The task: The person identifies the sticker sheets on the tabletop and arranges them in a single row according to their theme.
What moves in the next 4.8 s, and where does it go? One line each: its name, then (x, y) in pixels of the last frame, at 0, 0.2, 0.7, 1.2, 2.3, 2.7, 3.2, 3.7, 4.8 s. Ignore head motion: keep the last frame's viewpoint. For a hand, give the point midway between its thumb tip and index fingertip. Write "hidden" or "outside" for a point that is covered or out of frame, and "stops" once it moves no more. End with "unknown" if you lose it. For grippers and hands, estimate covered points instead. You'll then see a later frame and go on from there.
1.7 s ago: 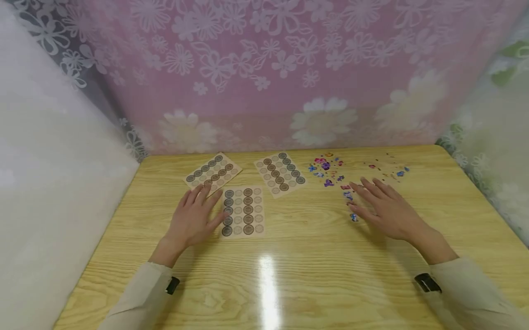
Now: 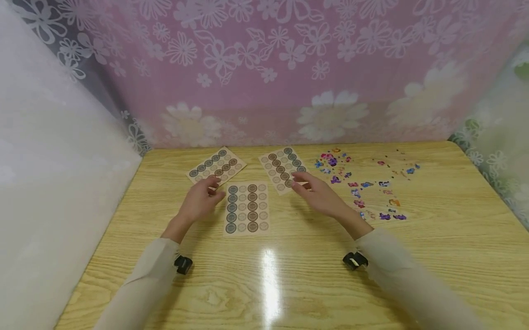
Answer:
right hand: (296, 178) (288, 180) (276, 182) (271, 183) (269, 185) stops

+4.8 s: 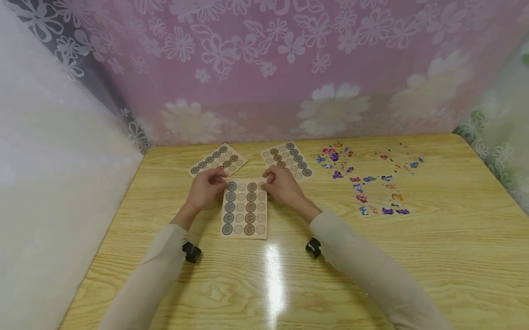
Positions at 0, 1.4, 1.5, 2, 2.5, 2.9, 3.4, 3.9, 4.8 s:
kraft sheet of round stickers: (246, 208) (195, 230) (192, 231) (178, 236) stops
left hand: (234, 181) (191, 202) (187, 203) (176, 207) (174, 205) (174, 204) (174, 203) (174, 203) (169, 197)
right hand: (268, 181) (222, 201) (218, 202) (206, 207) (206, 207) (206, 206) (206, 206) (207, 207) (207, 199)

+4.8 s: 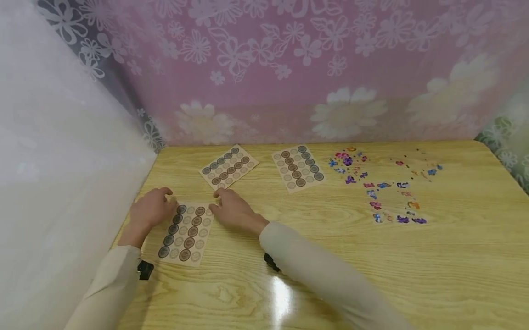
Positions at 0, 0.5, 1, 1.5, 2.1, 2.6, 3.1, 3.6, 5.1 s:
left hand: (181, 196) (182, 177) (199, 165) (217, 156) (229, 151) (237, 152) stops
right hand: (218, 200) (234, 185) (250, 175) (259, 167) (259, 164) (264, 162) (264, 160) (264, 158) (260, 162)

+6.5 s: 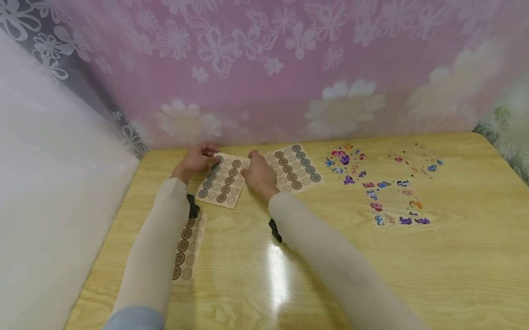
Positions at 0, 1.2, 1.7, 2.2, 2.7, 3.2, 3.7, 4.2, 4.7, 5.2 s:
kraft sheet of round stickers: (224, 180) (232, 206) (235, 240) (234, 243) (232, 241) (231, 244) stops
left hand: (226, 155) (229, 176) (227, 209) (226, 211) (225, 209) (224, 212) stops
right hand: (251, 163) (260, 179) (260, 209) (260, 213) (258, 212) (257, 214) stops

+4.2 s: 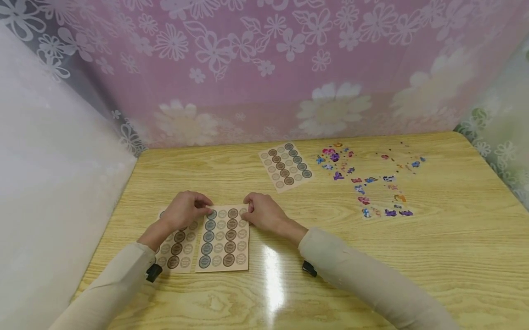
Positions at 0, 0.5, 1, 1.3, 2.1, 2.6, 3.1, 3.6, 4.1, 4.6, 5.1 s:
left hand: (219, 208) (217, 208) (218, 208) (219, 207) (223, 198) (235, 189) (252, 181) unknown
right hand: (249, 209) (248, 209) (249, 211) (250, 212) (253, 201) (270, 187) (292, 175) (303, 163) (302, 152) (299, 145) (293, 145)

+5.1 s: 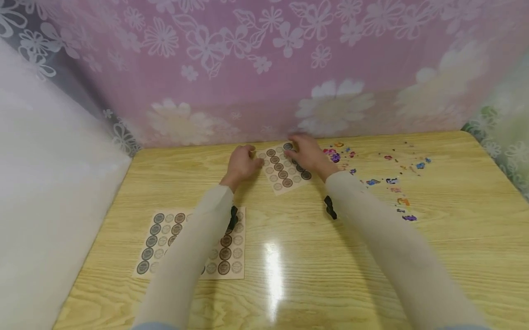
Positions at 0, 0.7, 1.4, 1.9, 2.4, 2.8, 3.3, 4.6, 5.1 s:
kraft sheet of round stickers: (284, 168) (284, 167) (284, 168) (284, 168) (284, 168) (284, 168) (286, 173) (282, 225) (279, 240)
left hand: (264, 154) (266, 156) (266, 157) (265, 156) (266, 156) (266, 156) (267, 155) (264, 195) (262, 209)
right hand: (292, 145) (291, 145) (291, 146) (290, 146) (291, 146) (292, 144) (294, 145) (302, 192) (299, 207)

